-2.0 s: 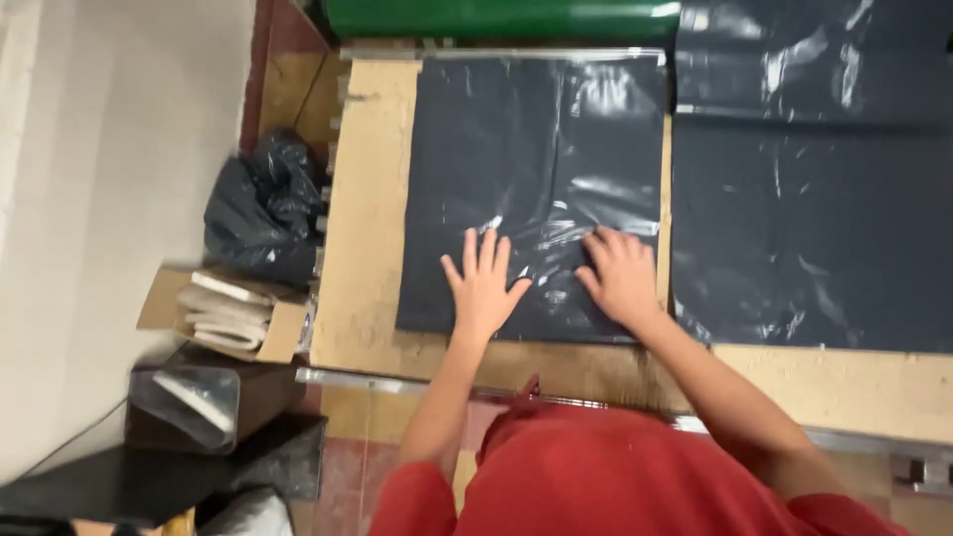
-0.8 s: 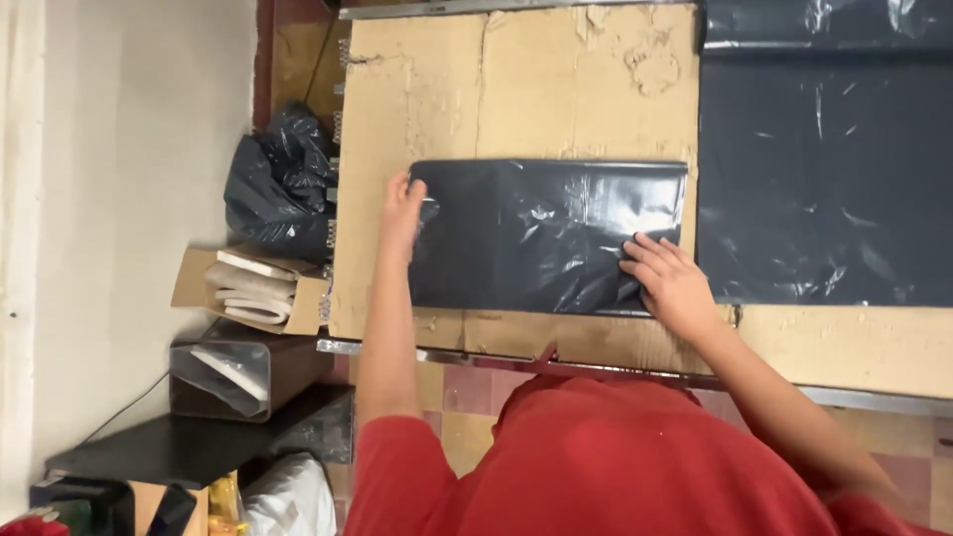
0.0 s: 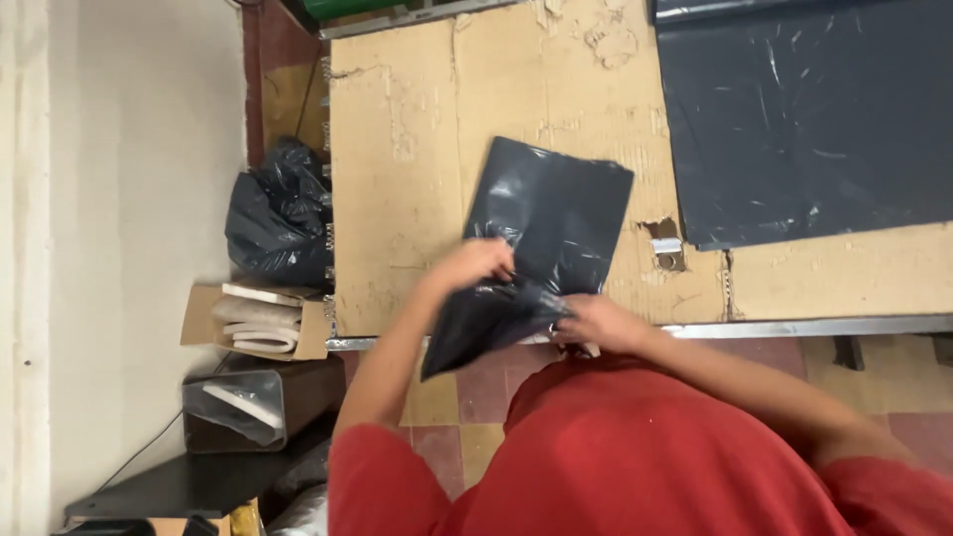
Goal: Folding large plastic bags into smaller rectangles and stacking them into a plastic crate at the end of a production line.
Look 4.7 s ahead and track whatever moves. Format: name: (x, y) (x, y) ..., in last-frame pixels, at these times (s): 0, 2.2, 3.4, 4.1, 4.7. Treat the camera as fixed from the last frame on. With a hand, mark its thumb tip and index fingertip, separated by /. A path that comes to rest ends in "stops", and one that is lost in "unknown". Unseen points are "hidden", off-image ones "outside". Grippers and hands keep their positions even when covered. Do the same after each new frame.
black plastic bag: (536, 246) (467, 234) stops
black plastic bag: (812, 112) outside (756, 118) (743, 192) (769, 180)
left hand: (504, 249)/(511, 266) outside (809, 118)/(802, 83) (638, 116)/(630, 123) (685, 260)/(682, 253)

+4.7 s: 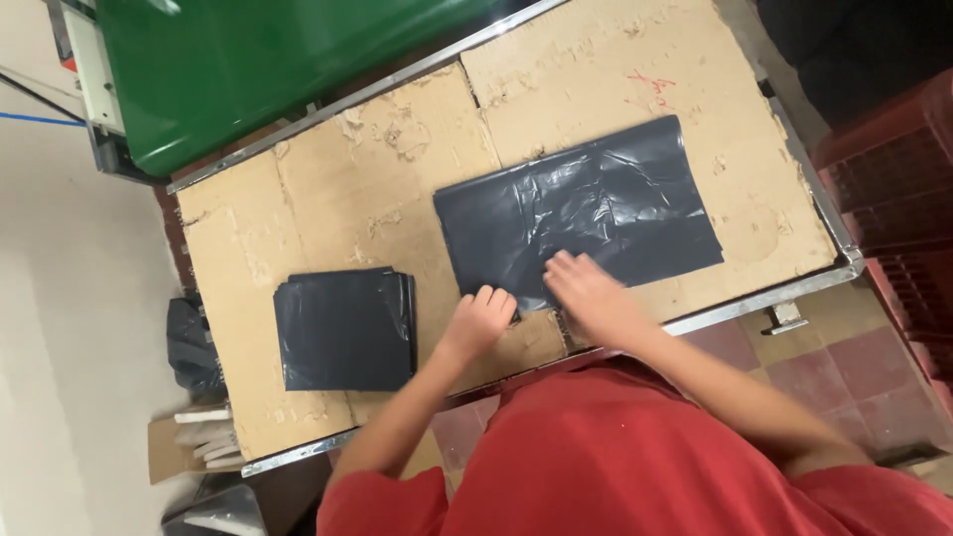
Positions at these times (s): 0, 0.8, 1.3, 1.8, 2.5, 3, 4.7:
black plastic bag: (578, 213) (624, 216) (635, 216) (379, 303) (355, 338) (455, 326) hidden
left hand: (513, 311)/(510, 305) (550, 207)/(532, 219) (569, 208)/(551, 198) (311, 345)/(286, 343) (318, 315)/(293, 308) (420, 311)/(422, 295) (471, 355)/(468, 339)
right hand: (575, 308)/(554, 273) (668, 251)/(655, 263) (668, 247)/(676, 250) (448, 311)/(451, 295) (383, 354)/(403, 319) (505, 316)/(502, 288) outside

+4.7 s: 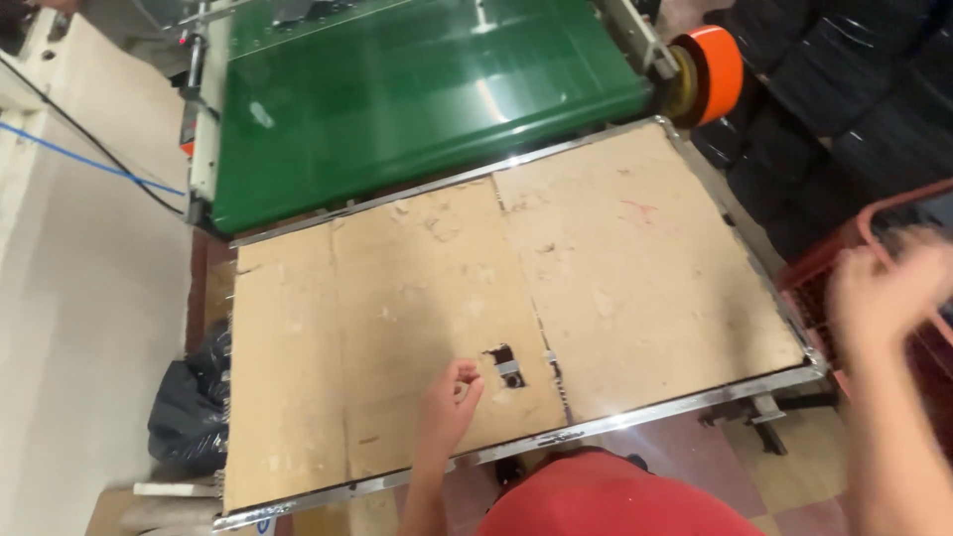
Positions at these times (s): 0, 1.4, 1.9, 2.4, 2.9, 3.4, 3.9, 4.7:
left hand: (478, 382)/(477, 369) (366, 351)/(358, 342) (371, 348)/(366, 343) (370, 349)/(365, 344) (368, 349)/(364, 342) (368, 352)/(364, 344) (370, 345)/(366, 342) (352, 219)/(361, 224)
right hand: (870, 258)/(903, 242) (502, 332)/(524, 297) (499, 331)/(525, 296) (501, 331)/(527, 297) (505, 331)/(527, 297) (507, 334)/(529, 301) (514, 312)/(527, 301) (536, 168)/(526, 176)

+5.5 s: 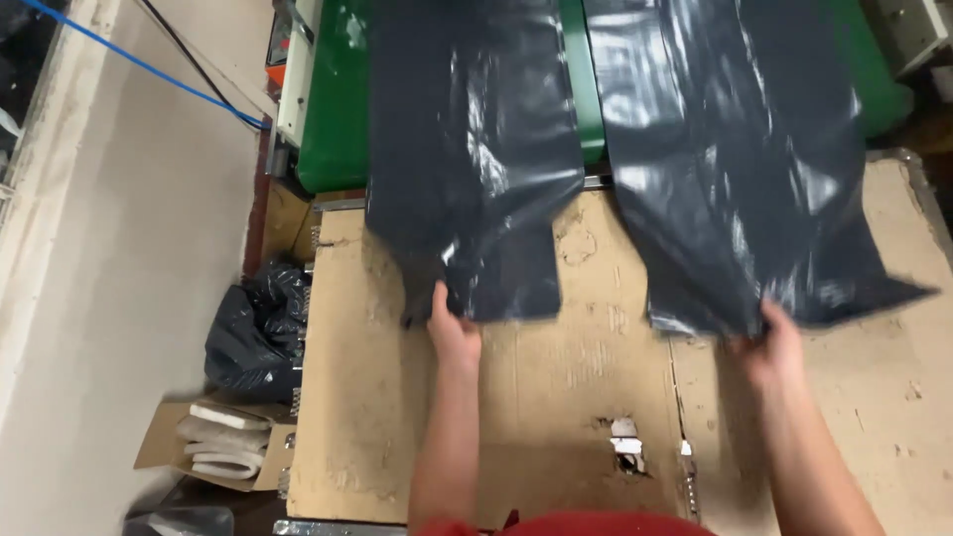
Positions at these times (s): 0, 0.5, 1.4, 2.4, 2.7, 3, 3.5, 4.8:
black plastic bag: (469, 156) (420, 513) (461, 351) (477, 349) (490, 398) (480, 422) (482, 440) (499, 426)
black plastic bag: (737, 164) (735, 236) stops
left hand: (443, 284)/(446, 277) outside (374, 434)/(368, 440) (518, 350)/(507, 327) (378, 309)/(428, 309) (350, 351)/(387, 347) (423, 504)/(422, 497) (419, 418)/(413, 426)
right hand: (759, 299)/(758, 294) (614, 489)/(627, 450) (591, 398)/(607, 384) (538, 224)/(555, 208) (547, 333)/(550, 322) (592, 440)/(578, 437) (541, 527)/(526, 455) (560, 437)/(540, 438)

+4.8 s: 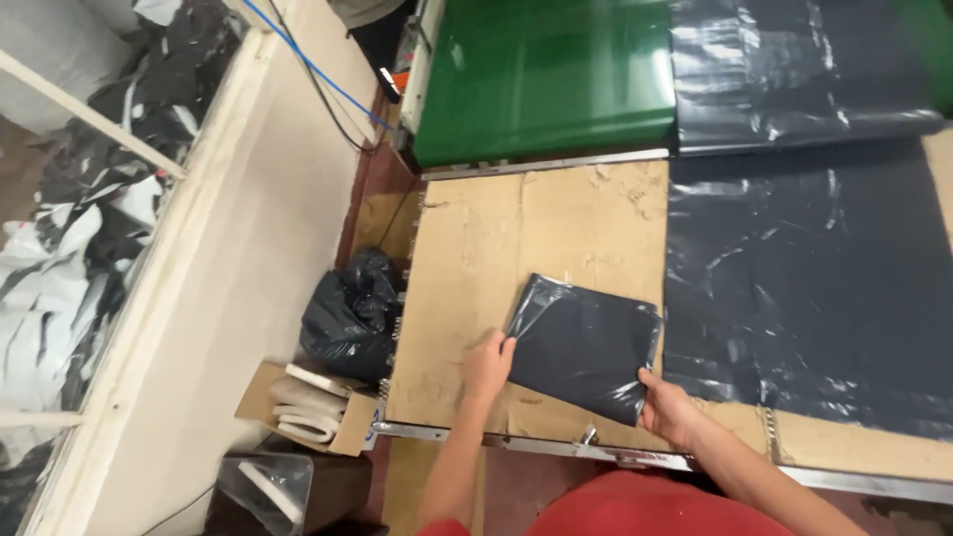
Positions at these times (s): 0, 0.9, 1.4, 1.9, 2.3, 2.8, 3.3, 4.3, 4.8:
black plastic bag: (582, 348) (500, 336) stops
black plastic bag: (812, 208) (823, 244) (846, 191) (892, 326) (787, 254) (811, 222) (817, 215) (822, 298) (815, 313)
left hand: (511, 339)/(504, 349) (687, 346)/(705, 309) (670, 317)/(694, 296) (720, 402)/(708, 406) (637, 210)/(632, 219) (688, 225)/(664, 206) (702, 240)/(714, 232) (631, 363)/(647, 355) (646, 414)/(641, 407)
right hand: (638, 371)/(617, 375) (904, 331)/(938, 334) outside outside (862, 228)/(870, 230) (846, 221)/(893, 216) (865, 205)/(875, 192) (902, 414)/(893, 396) (728, 454)/(729, 396)

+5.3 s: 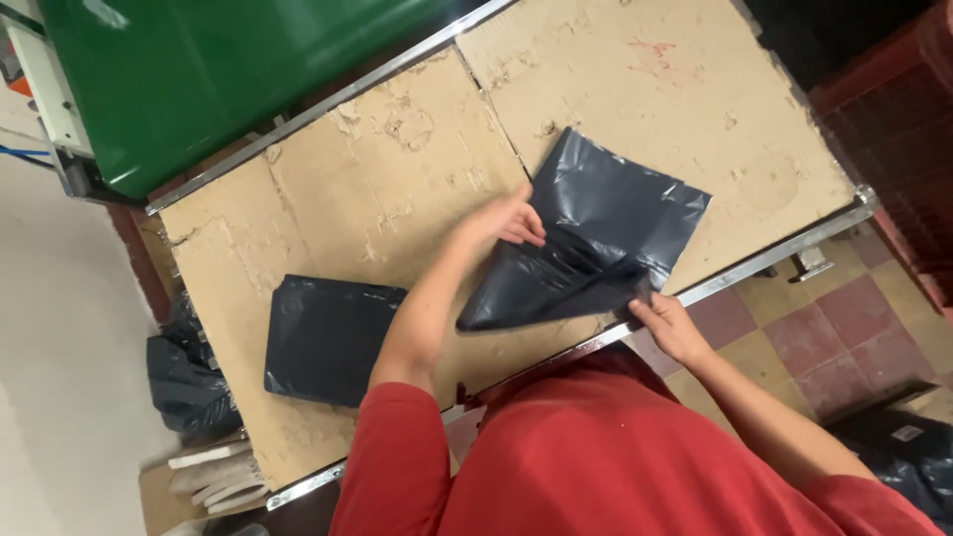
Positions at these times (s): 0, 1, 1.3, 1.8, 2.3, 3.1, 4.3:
black plastic bag: (596, 238) (498, 253) (333, 335) (352, 347) (441, 307) outside hidden
left hand: (526, 189)/(541, 233) (411, 309)/(394, 300) (257, 334)/(235, 341) (307, 326)/(281, 323) (401, 300)/(381, 285) (765, 270)/(758, 257) (464, 331)/(456, 325)
right hand: (634, 301)/(625, 309) (536, 255)/(528, 239) (400, 336)/(401, 330) (403, 330)/(417, 286) (485, 293)/(482, 268) outside (568, 231)/(571, 192)

